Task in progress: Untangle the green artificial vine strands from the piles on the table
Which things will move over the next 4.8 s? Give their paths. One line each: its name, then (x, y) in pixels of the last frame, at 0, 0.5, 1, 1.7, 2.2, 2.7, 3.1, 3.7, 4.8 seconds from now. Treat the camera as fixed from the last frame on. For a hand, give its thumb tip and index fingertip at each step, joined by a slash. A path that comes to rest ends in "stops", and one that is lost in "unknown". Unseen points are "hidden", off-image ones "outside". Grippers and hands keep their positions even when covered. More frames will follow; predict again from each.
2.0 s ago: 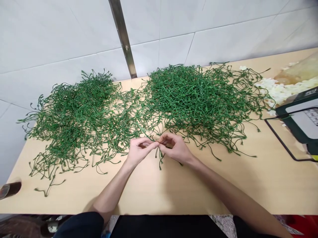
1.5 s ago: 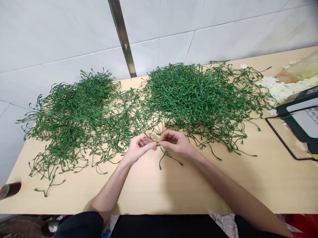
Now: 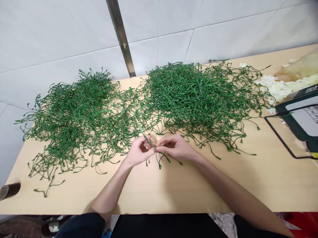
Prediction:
green branched vine sprig: (154, 147) (153, 146) (153, 146) (155, 146) (155, 150) (154, 144) (153, 146) (158, 136) (155, 138)
left hand: (158, 150)/(153, 145) (160, 151)/(154, 145) (159, 150)/(152, 144) (157, 146)/(154, 143) (157, 152)/(154, 149) (155, 146)/(154, 148) (161, 150)/(153, 159) (139, 136)/(143, 148) (152, 141)/(150, 146)
right hand: (156, 150)/(155, 150) (156, 150)/(155, 148) (157, 151)/(154, 144) (159, 147)/(157, 143) (159, 154)/(161, 155) (158, 149)/(158, 156) (152, 157)/(162, 160) (162, 138)/(176, 145) (160, 139)/(155, 138)

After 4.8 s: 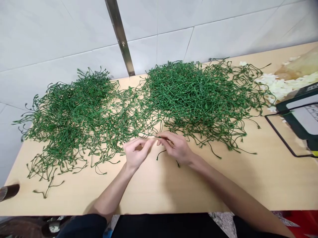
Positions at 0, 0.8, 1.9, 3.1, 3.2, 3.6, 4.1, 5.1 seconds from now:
green branched vine sprig: (155, 138) (157, 141) (159, 134) (199, 114) (204, 114) (186, 121) (186, 118) (213, 115)
left hand: (151, 141)/(150, 146) (160, 148)/(159, 138) (157, 160)/(137, 155) (166, 150)/(162, 131) (163, 144)/(154, 124) (180, 137)/(169, 118) (180, 126)/(172, 108) (166, 129)/(176, 130)
right hand: (160, 139)/(155, 138) (158, 146)/(159, 146) (157, 149)/(177, 149) (209, 101)/(204, 117) (212, 101)/(208, 117) (198, 113)/(190, 122) (201, 113)/(188, 116) (228, 110)/(215, 112)

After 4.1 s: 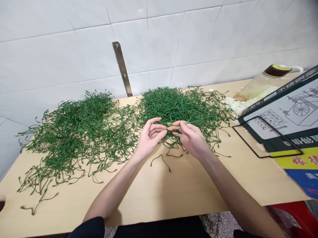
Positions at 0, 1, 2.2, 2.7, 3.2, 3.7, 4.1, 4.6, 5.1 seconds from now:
green branched vine sprig: (170, 126) (188, 124) hidden hidden hidden hidden hidden hidden hidden
small forked green vine strand: (161, 156) (161, 156) (166, 169) hidden hidden hidden hidden hidden hidden
tangled bunch of green vine strands: hidden hidden hidden hidden (94, 116) (110, 123) (107, 118) (94, 118) hidden
left hand: (167, 132)/(161, 119) (157, 135)/(166, 137) (171, 169)/(171, 171) (108, 126)/(116, 121) (80, 111)/(79, 106) (99, 114)/(98, 110) (93, 114)/(91, 108) (79, 118)/(81, 116) (126, 112)/(133, 103)
right hand: (179, 121)/(173, 125) (196, 119)/(190, 121) unknown

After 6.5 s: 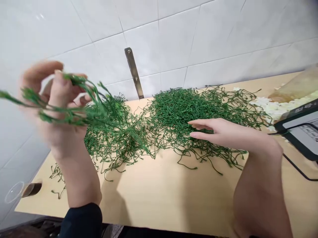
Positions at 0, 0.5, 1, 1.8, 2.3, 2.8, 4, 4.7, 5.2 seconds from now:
tangled bunch of green vine strands: hidden (152, 182) (155, 175) (155, 182) (158, 181) (165, 175) (169, 181) (170, 185) (170, 184)
right hand: (190, 133)/(188, 123) (204, 122)/(197, 118) (160, 146)/(167, 149) (170, 162)/(175, 158) (175, 151)/(176, 152) (180, 151)/(185, 151) (169, 142)/(167, 146) (162, 140)/(162, 143) (161, 140)/(159, 134)

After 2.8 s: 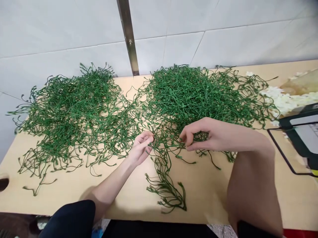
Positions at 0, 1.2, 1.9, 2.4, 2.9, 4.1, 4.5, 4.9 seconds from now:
tangled bunch of green vine strands: (164, 175) (170, 185) (171, 190) (171, 189) (172, 189) (172, 195) (174, 195) (172, 191)
left hand: (154, 139)/(153, 137) (157, 144)/(158, 141) (165, 146)/(167, 150) (164, 143)/(163, 145) (163, 142)/(161, 143) (166, 147)/(166, 146) (171, 154)/(169, 159) (168, 147)/(164, 159)
right hand: (187, 150)/(192, 150) (172, 137)/(169, 141) (164, 135)/(163, 138) (162, 134)/(159, 126) (163, 140)/(156, 116) (163, 143)/(164, 144) (168, 139)/(172, 144) (168, 137)/(169, 138)

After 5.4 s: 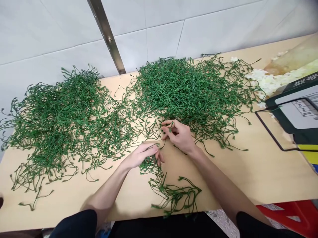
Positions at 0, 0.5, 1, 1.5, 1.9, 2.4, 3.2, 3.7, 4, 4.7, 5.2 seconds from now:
tangled bunch of green vine strands: (168, 186) (169, 188) (169, 188) (168, 184) (167, 183) (167, 183) (168, 186) (169, 186) (169, 186) (171, 186) (174, 189)
left hand: (160, 148)/(156, 160) (163, 152)/(165, 156) (161, 153)/(150, 147) (148, 138)/(154, 134) (155, 142)/(154, 138) (154, 140)/(154, 143) (163, 155)/(156, 137) (162, 151)/(162, 136) (162, 150)/(162, 141) (160, 146)/(163, 153) (163, 152)/(163, 161)
right hand: (162, 128)/(166, 130) (168, 126)/(167, 120) (172, 131)/(162, 127) (160, 142)/(158, 145) (160, 142)/(157, 144) (157, 144)/(158, 145) (158, 148)/(158, 137) (158, 145)/(158, 137) (159, 140)/(162, 140) (159, 137)/(159, 138) (177, 118)/(175, 120)

